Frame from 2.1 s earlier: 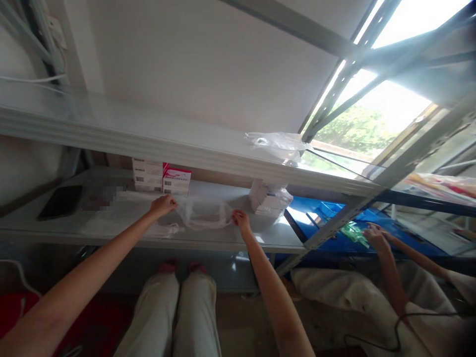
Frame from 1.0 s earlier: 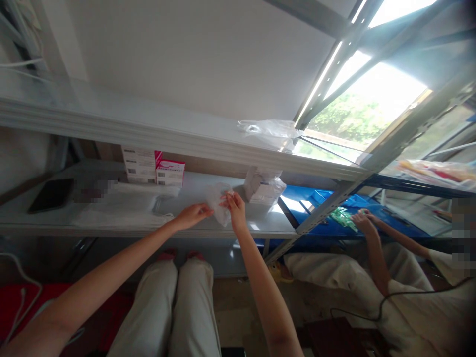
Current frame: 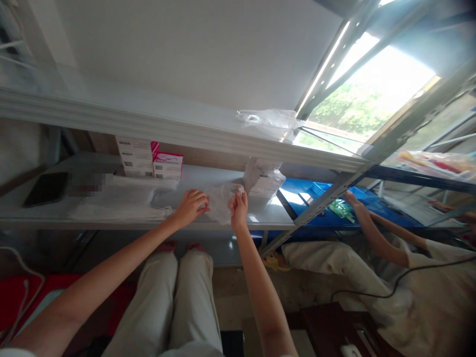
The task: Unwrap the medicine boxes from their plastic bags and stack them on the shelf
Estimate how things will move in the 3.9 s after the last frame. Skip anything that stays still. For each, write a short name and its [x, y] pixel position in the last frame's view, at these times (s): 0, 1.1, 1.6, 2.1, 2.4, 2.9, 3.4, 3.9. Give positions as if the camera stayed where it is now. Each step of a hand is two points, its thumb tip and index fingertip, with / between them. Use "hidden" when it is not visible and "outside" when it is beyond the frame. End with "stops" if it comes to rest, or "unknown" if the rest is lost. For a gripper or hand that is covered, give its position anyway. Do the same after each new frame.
clear plastic bag: [221, 202] [210, 204] [210, 204] [208, 202] [207, 203] [211, 199] [204, 193] [200, 198]
left hand: [211, 211]/[207, 208] [188, 200]/[188, 200] [183, 195]/[181, 195] [179, 192]/[177, 190] [182, 195]/[178, 185] [187, 207]/[187, 202] [178, 191]/[177, 190] [179, 192]/[179, 190]
right hand: [237, 193]/[236, 189] [233, 198]/[230, 193] [237, 197]/[237, 192] [235, 195]/[235, 195] [233, 192]/[233, 196] [234, 174]/[233, 179] [234, 176]/[237, 172] [214, 215]/[209, 207]

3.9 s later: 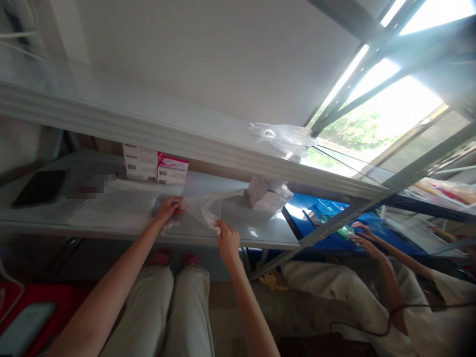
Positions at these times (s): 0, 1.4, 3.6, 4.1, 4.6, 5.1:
clear plastic bag: [205, 210] [214, 214] [198, 215] [194, 215] [180, 215] [129, 208]
left hand: [183, 201]/[182, 199] [194, 212]/[193, 213] [181, 236]/[182, 238] [178, 237]/[178, 240] [144, 221]/[150, 213] [102, 221]/[90, 214]
right hand: [219, 231]/[214, 221] [242, 224]/[235, 222] [188, 199]/[191, 199] [188, 195]/[189, 195] [173, 174]/[175, 176] [109, 175]/[116, 173]

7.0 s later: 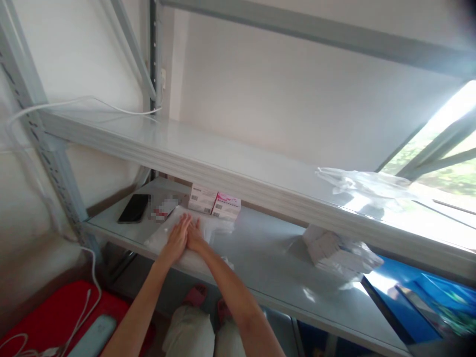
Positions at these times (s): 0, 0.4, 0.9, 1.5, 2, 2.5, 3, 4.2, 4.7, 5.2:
clear plastic bag: [347, 256] [347, 256] [347, 256] [347, 256] [347, 256] [347, 256] [347, 256] [355, 264] [357, 261] [336, 255]
stack of white and blue medicine boxes: [343, 259] [343, 259] [343, 259] [343, 259] [343, 259] [343, 259] [343, 259] [353, 266] [354, 262] [333, 255]
left hand: [187, 232]/[191, 220] [186, 235]/[180, 224] [184, 236]/[180, 224] [183, 236]/[180, 225] [179, 239]/[180, 226] [179, 234]/[176, 224] [175, 234]/[175, 224] unknown
right hand: [179, 230]/[179, 218] [189, 228]/[191, 217] [205, 231]/[208, 219] [173, 220]/[175, 210] [174, 224]/[179, 213] [192, 256]/[196, 240] [230, 267]/[231, 249] [366, 253]/[364, 239] [371, 245]/[371, 237] [348, 234]/[344, 227]

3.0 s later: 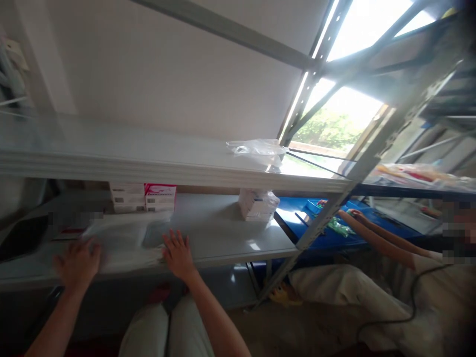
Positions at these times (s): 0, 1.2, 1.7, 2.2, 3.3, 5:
clear plastic bag: [261, 204] [266, 208] [266, 206] [249, 206] [195, 222] [195, 223]
stack of white and blue medicine boxes: [260, 207] [265, 211] [265, 208] [246, 208] [198, 223] [199, 221]
right hand: [164, 251]/[164, 235] [269, 198]/[267, 190] [270, 192]/[270, 187] [253, 189]/[251, 185] [210, 212]/[209, 214] [209, 238]/[204, 237]

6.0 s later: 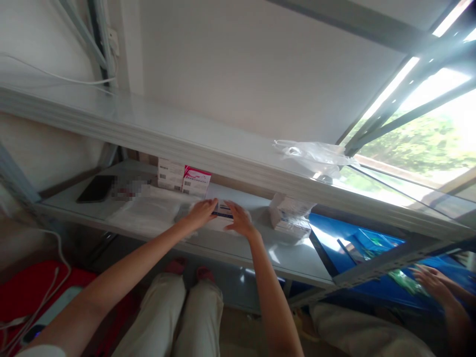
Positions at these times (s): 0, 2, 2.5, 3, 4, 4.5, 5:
clear plastic bag: [218, 217] [223, 234] stops
stack of white and blue medicine boxes: [220, 212] [224, 217] [225, 219] [226, 219] [225, 218] [229, 213] [235, 206]
left hand: [214, 215]/[216, 206] [215, 206]/[218, 202] [216, 228]/[208, 207] [216, 227]/[211, 204] [216, 231]/[216, 205] [221, 224]/[217, 199] unknown

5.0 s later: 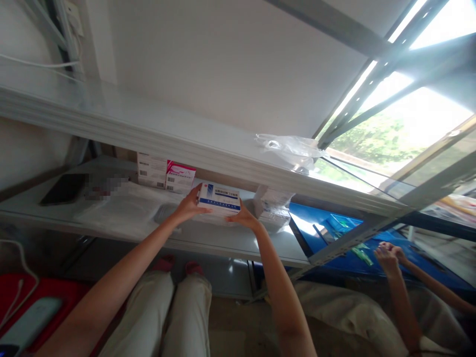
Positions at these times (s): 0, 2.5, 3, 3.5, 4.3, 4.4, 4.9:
clear plastic bag: [210, 229] [210, 229] [212, 226] [211, 221] [209, 241] [210, 243] [207, 235]
stack of white and blue medicine boxes: [219, 199] [213, 188] [205, 190] stops

